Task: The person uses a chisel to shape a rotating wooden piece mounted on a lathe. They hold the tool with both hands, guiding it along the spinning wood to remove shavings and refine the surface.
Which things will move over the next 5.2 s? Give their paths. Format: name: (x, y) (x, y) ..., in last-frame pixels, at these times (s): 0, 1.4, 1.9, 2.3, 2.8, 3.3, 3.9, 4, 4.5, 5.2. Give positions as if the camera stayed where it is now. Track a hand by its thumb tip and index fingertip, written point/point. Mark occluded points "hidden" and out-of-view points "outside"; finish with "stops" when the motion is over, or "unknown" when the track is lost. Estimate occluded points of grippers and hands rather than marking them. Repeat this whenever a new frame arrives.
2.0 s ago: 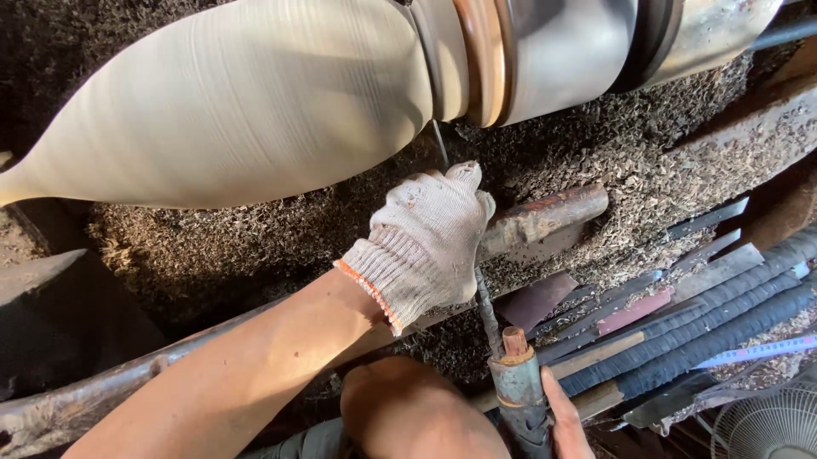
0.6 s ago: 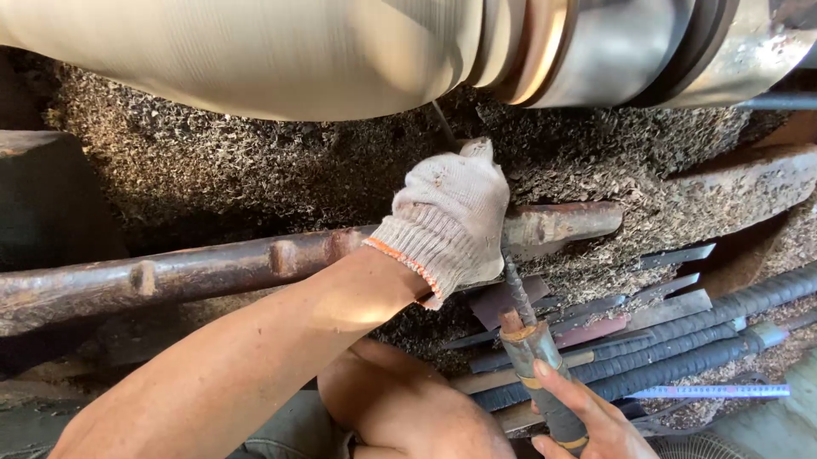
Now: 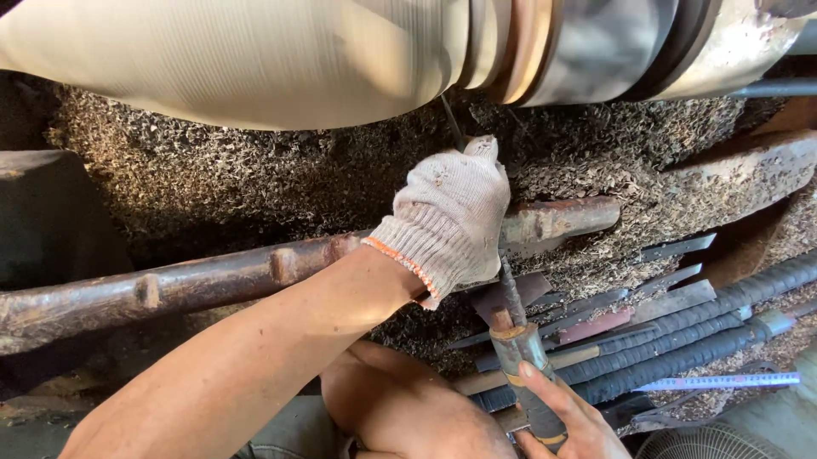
long chisel with wrapped handle: (514, 306) (522, 305) (527, 297) (494, 319) (462, 319) stops
left hand: (476, 252)/(473, 169) (477, 249)/(466, 216) (467, 251)/(465, 197) (498, 209)/(486, 184) (458, 236)/(477, 192) (461, 232)/(473, 183) (455, 240)/(475, 187) (453, 240)/(473, 188) (450, 245)/(472, 188) (463, 233)/(477, 179)
right hand: (520, 435)/(523, 364) (544, 431)/(543, 367) unknown

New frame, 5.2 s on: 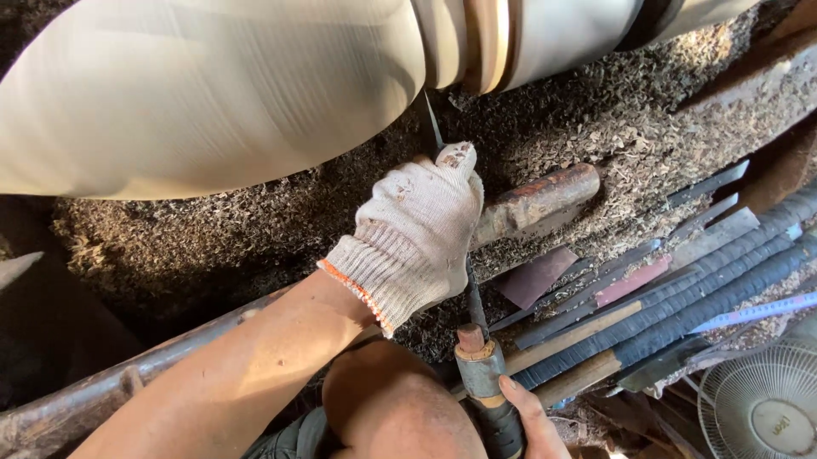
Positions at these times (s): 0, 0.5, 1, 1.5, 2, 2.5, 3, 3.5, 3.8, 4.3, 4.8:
long chisel with wrapped handle: (476, 310) (476, 310) (475, 310) (468, 321) (471, 319) (471, 319) (464, 321) (466, 320) (461, 325) (452, 320) (462, 320)
left hand: (454, 233)/(456, 176) (452, 247)/(454, 180) (446, 254)/(450, 193) (450, 253)/(454, 193) (437, 265)/(447, 189) (437, 262)/(449, 204) (439, 258)/(461, 219) (446, 257)/(473, 219) (415, 207)/(471, 154) (420, 98)/outside (425, 242)/(456, 198)
right hand: (513, 382)/(480, 377) (512, 381)/(477, 376) (506, 399)/(482, 384) outside/(473, 397) outside/(486, 394) (470, 457)/(476, 396) outside/(455, 388) (435, 457)/(451, 385) outside/(482, 380) (484, 430)/(491, 384) (514, 415)/(508, 376)

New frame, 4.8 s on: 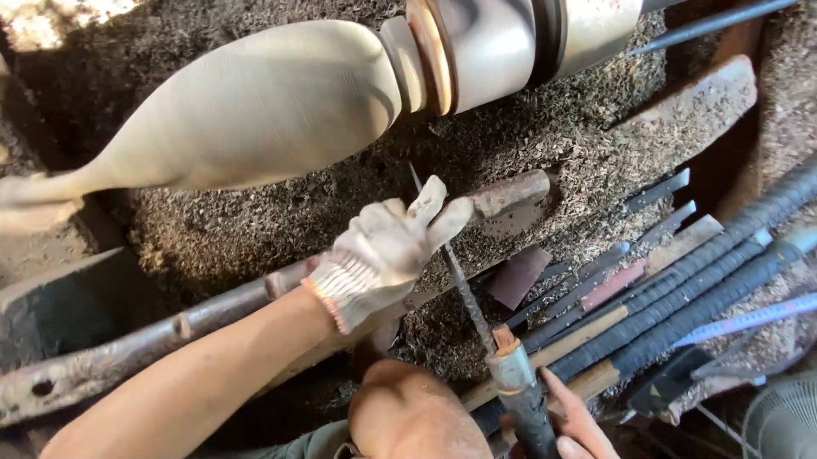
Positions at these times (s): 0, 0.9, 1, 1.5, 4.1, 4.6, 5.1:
long chisel with wrapped handle: (480, 324) (471, 295) (471, 294) (478, 293) hidden hidden (483, 327)
left hand: (427, 223)/(446, 183) (436, 231)/(457, 197) (437, 229)/(457, 196) (442, 234)/(455, 195) (94, 147)/(117, 156) (115, 181)/(106, 131) (259, 198)/(215, 38)
right hand: (540, 409)/(531, 376) (493, 436)/(520, 355) (496, 436)/(519, 353) (506, 435)/(528, 350) unknown

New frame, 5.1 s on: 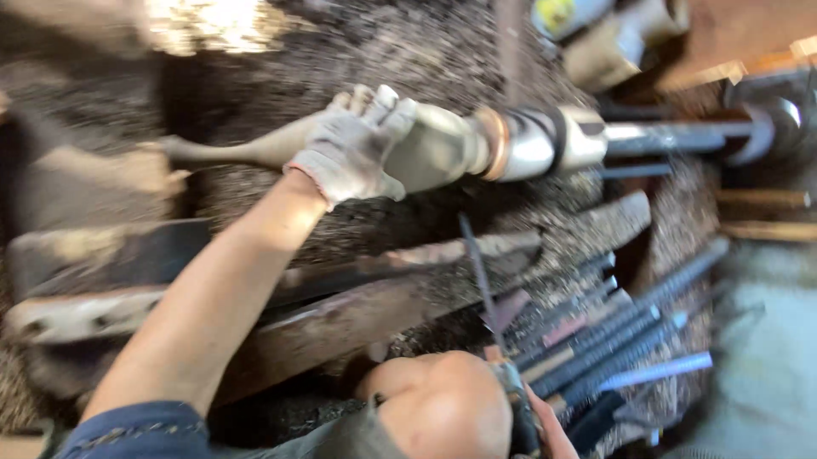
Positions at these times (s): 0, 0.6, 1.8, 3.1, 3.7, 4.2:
long chisel with wrapped handle: (494, 329) (491, 309) (502, 280) (503, 284) (495, 286) (493, 284)
left hand: (402, 193)/(413, 96) (456, 239)/(469, 199) (468, 238)/(464, 214) (464, 236)/(457, 217) (465, 243)/(461, 214) (468, 224)/(481, 190)
right hand: (513, 457)/(522, 386) (518, 410)/(518, 338) (530, 383)/(522, 327) (550, 391)/(531, 329) (518, 396)/(511, 337) (514, 342)/(495, 354)

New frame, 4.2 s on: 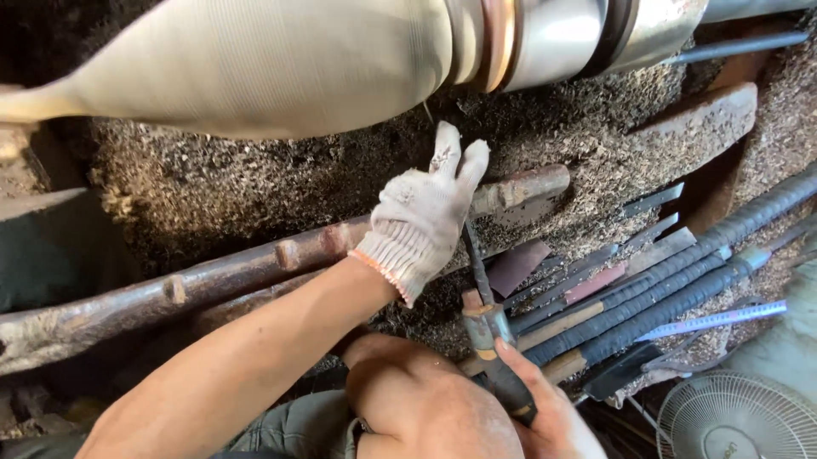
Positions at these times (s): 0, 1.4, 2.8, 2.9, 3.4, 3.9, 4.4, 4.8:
long chisel with wrapped handle: (483, 280) (505, 272) (503, 272) (503, 271) (502, 267) (502, 291) (501, 308) (483, 290)
left hand: (452, 196)/(475, 145) (477, 181)/(461, 161) (473, 197)/(464, 158) (472, 197)/(464, 158) (465, 203)/(469, 169) (416, 110)/(431, 25) (456, 192)/(515, 151) (452, 215)/(466, 174)
right hand: (506, 352)/(481, 359) (533, 393)/(530, 333) (521, 390)/(524, 334) (522, 391)/(523, 332) (527, 394)/(522, 326) unknown

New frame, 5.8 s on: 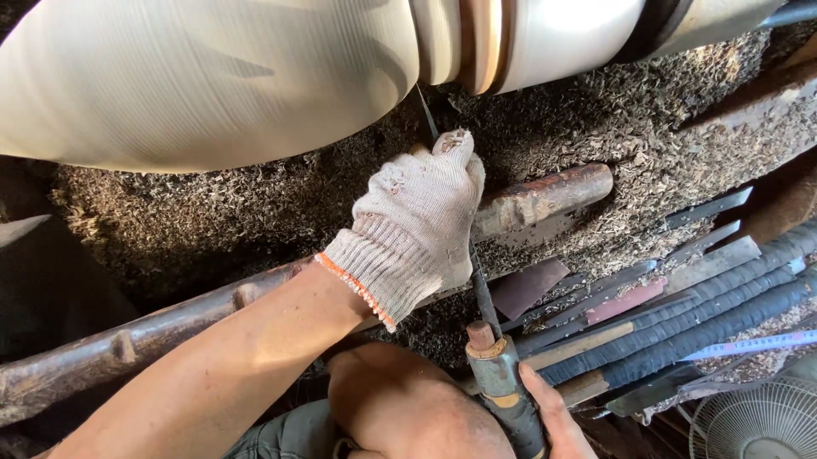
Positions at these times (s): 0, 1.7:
left hand: (451, 227)/(456, 172) (442, 241)/(452, 184)

